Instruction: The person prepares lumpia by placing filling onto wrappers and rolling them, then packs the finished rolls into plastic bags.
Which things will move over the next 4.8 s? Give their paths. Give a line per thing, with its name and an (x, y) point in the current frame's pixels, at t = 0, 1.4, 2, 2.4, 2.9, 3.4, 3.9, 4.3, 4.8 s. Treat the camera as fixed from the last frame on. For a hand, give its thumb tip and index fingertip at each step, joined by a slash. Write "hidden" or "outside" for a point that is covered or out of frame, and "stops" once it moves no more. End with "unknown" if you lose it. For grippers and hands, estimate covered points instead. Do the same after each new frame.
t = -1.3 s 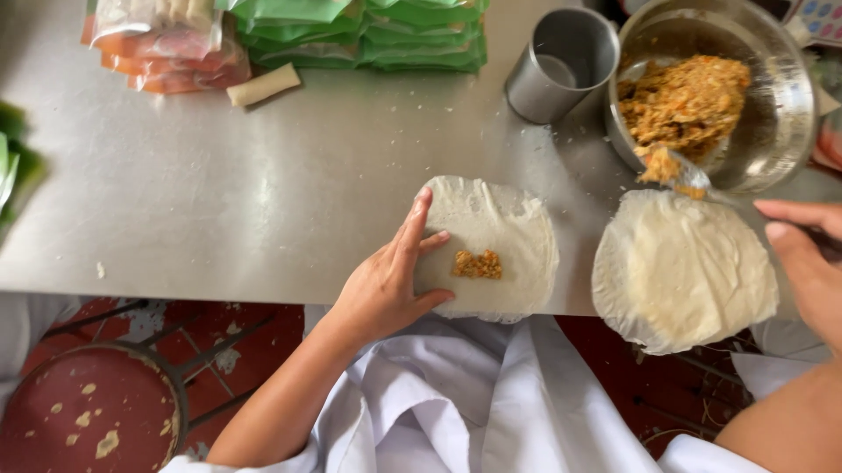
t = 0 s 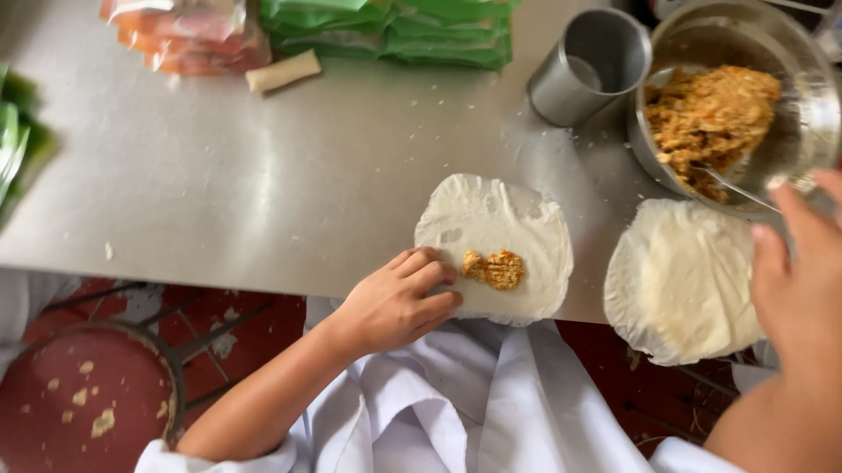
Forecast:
metal fork: (753, 197) (775, 204) stops
lumpia wrapper with filling: (495, 250) (493, 219) (494, 211) (499, 210) (501, 192) (500, 220) (494, 219) (509, 220) (515, 215)
left hand: (454, 301)/(453, 302) (490, 267)/(516, 233) (489, 247)/(493, 245) (474, 228)/(469, 232) (487, 194)/(517, 159) (665, 71)/(597, 68) (477, 246)/(481, 213) (485, 223)/(475, 209) (492, 197)/(495, 193)
right hand: (764, 225)/(776, 190) (551, 240)/(538, 233) (512, 248)/(495, 255) (515, 229)/(513, 216) (512, 199)/(509, 196) (508, 268)/(501, 232) (498, 240)/(499, 233) (522, 231)/(528, 215) (513, 235)/(523, 199)

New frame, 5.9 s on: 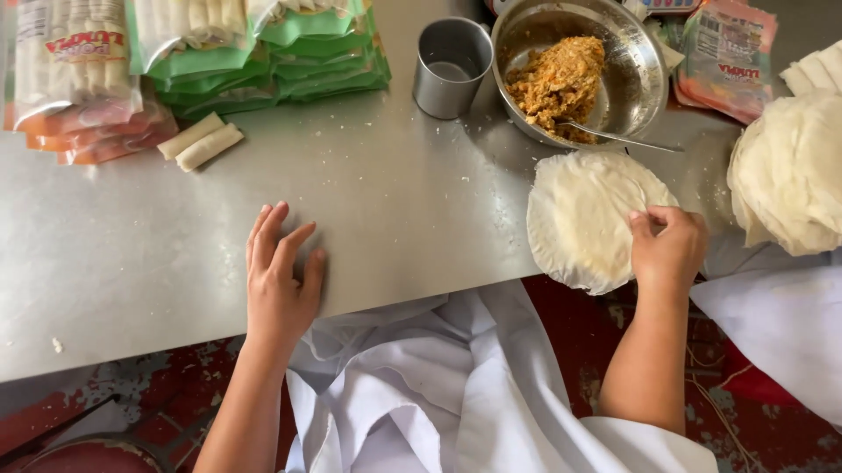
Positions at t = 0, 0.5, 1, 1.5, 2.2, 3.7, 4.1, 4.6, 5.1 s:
metal fork: (613, 137) (613, 137) (613, 137) (613, 137) (613, 137) (589, 158) (476, 243) (494, 241) (569, 164)
lumpia wrapper with filling: (599, 217) (584, 232) (482, 207) (419, 230) stops
portion of orange filling: hidden hidden hidden hidden hidden (527, 134) (404, 259) (415, 255) hidden
left hand: (314, 250)/(312, 228) (503, 312)/(482, 235) (393, 203)/(402, 208) (394, 287)/(381, 263) (463, 130)/(468, 102) (452, 173)/(439, 126) (328, 250)/(321, 194) (407, 299)/(383, 250) (485, 194)/(485, 194)
right hand: (635, 213)/(649, 210) (606, 223)/(631, 187) (548, 193)/(535, 196) (507, 259)/(477, 258) (463, 232)/(472, 239) (621, 176)/(601, 151) (526, 255)/(496, 248) (529, 246)/(511, 232) (603, 188)/(584, 167)

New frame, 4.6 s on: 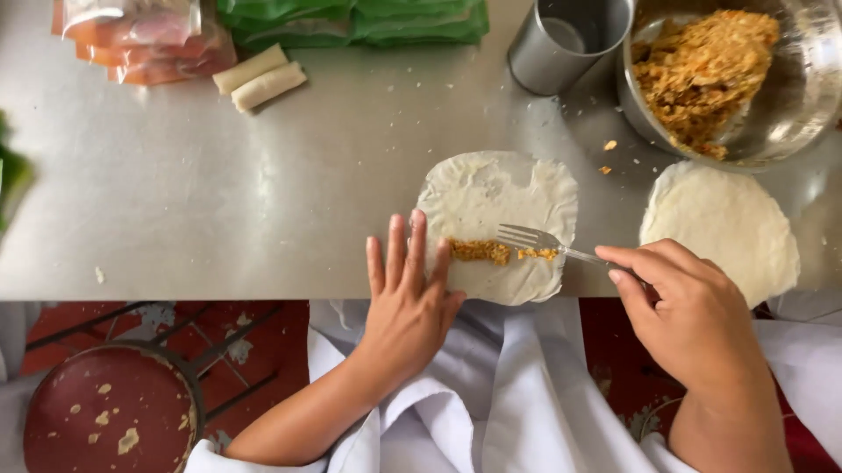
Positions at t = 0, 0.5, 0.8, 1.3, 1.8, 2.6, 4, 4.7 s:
metal fork: (576, 255) (688, 176) (676, 191) (636, 231) (547, 264) (537, 266) (646, 255) (762, 167)
left hand: (460, 295)/(447, 240) (574, 195)/(574, 194) (578, 189)/(599, 169) (559, 252)/(597, 221) (469, 277)/(514, 244) (466, 254)/(455, 204) (566, 252)/(590, 223) (461, 246)/(491, 212)
right hand: (620, 273)/(602, 251) (721, 215)/(707, 185) (707, 220)/(687, 194) (681, 253)/(658, 231) (587, 283)/(571, 266) (574, 280)/(561, 267) (692, 285)/(667, 262) (812, 184)/(786, 166)

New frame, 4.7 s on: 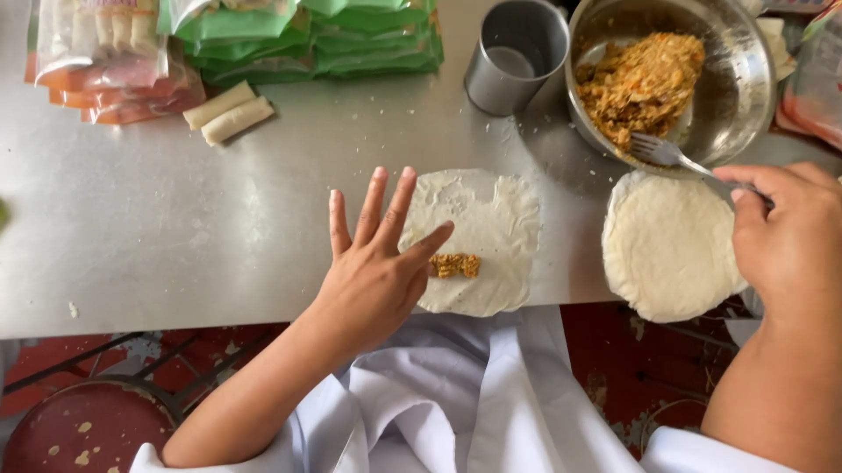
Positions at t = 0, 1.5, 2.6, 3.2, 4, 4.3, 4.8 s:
lumpia wrapper with filling: (470, 242) (449, 240) (452, 210) (439, 210) (464, 199) (464, 189) (470, 174)
left hand: (423, 262)/(449, 227) (436, 279)/(436, 287) (463, 270)/(484, 229) (379, 246)/(392, 224) (446, 202)/(446, 192) (443, 190)/(440, 186) (444, 163)/(448, 162)
right hand: (746, 184)/(721, 169) (542, 328)/(536, 249) (516, 242)/(505, 229) (478, 243)/(457, 238) (478, 199)/(471, 188) (474, 212)/(471, 188) (495, 178)/(490, 168)

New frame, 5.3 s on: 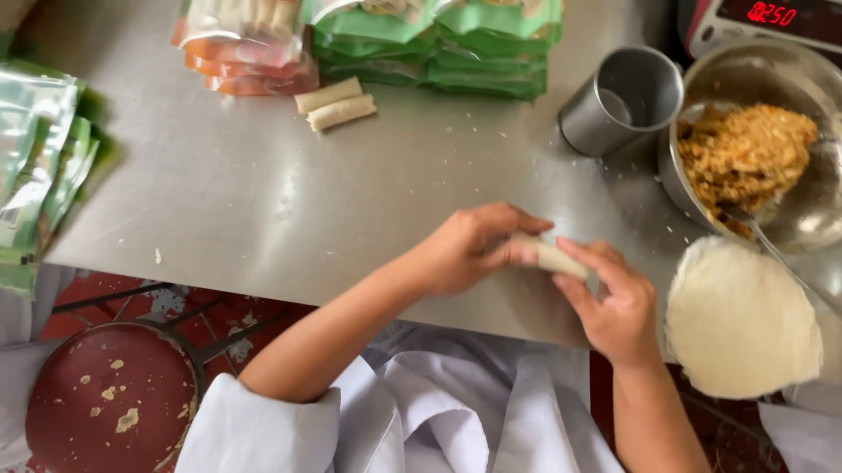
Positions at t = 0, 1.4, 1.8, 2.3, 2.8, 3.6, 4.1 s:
lumpia wrapper with filling: (549, 256) (350, 142) stops
thin stack of round wrappers: (743, 318) (743, 318) (745, 333) (692, 390) (531, 259) (525, 258) (520, 268)
left hand: (540, 258)/(545, 232) (291, 129)/(301, 113) (476, 241)/(495, 221) (677, 388)/(676, 368) (576, 320)/(576, 265) (538, 321)/(572, 296) (540, 359)/(532, 376)
right hand: (550, 277)/(560, 245) (732, 378)/(718, 370) (758, 388)/(745, 394) (697, 448)/(736, 371) (809, 334)/outside outside (598, 316)/(595, 295)

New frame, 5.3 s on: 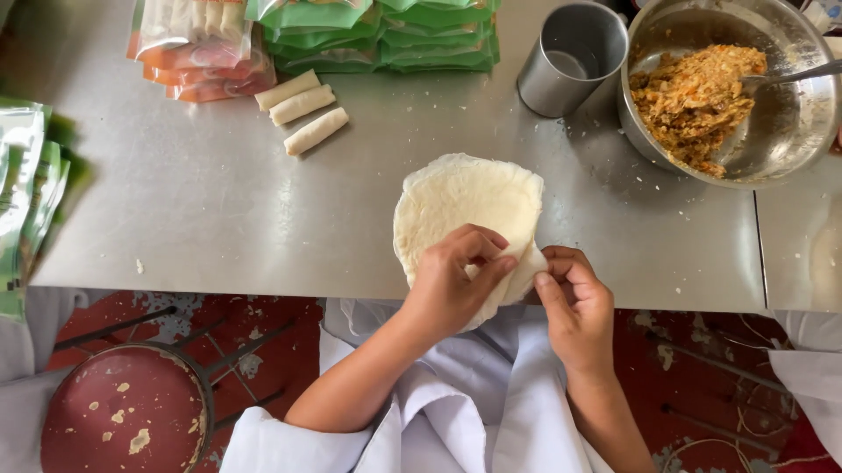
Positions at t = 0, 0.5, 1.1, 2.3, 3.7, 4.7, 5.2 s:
thin stack of round wrappers: (468, 236) (470, 248) (481, 263) (411, 214) stops
thin round wrapper sheets: hidden hidden (558, 266) (521, 210) (534, 237) (530, 285) (533, 281)
left hand: (513, 262)/(497, 263) (518, 264)/(496, 245) (474, 253)/(461, 248) (554, 281)/(549, 274) (515, 255)/(514, 249) (536, 278)/(544, 274) (480, 206)/(472, 204)
right hand: (538, 274)/(533, 275) (529, 262)/(521, 263) (569, 261)/(570, 263) (579, 316)/(570, 274) (586, 265)/(598, 247) (568, 278)/(567, 280) (642, 237)/(623, 237)

